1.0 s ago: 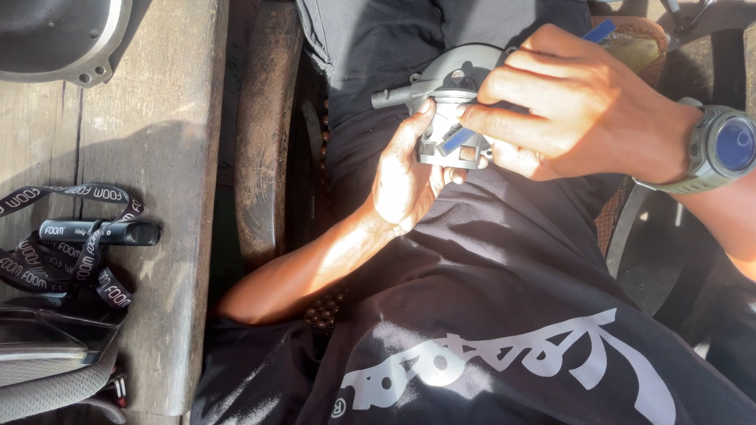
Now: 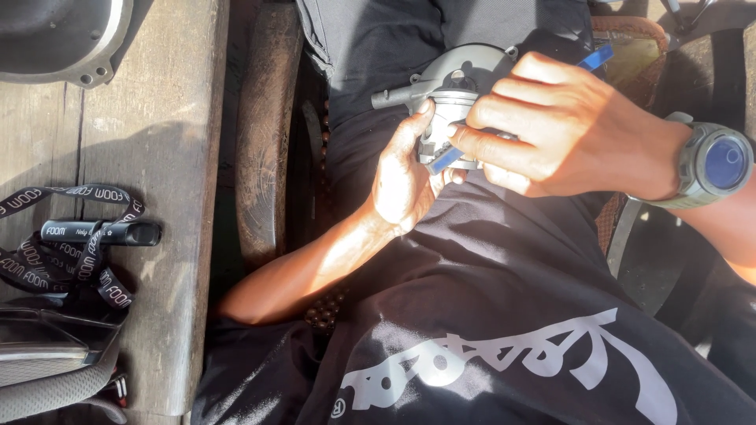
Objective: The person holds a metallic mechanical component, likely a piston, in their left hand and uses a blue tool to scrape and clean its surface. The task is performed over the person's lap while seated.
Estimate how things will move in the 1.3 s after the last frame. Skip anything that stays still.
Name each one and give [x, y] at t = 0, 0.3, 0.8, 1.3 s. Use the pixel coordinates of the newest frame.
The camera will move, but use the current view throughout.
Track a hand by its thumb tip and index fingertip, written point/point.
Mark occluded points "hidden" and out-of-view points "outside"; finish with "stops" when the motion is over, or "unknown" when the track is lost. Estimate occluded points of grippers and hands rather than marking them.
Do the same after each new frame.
right hand: [475, 134]/[463, 132] [484, 124]/[474, 126] [491, 126]/[479, 128] [473, 128]/[469, 127]

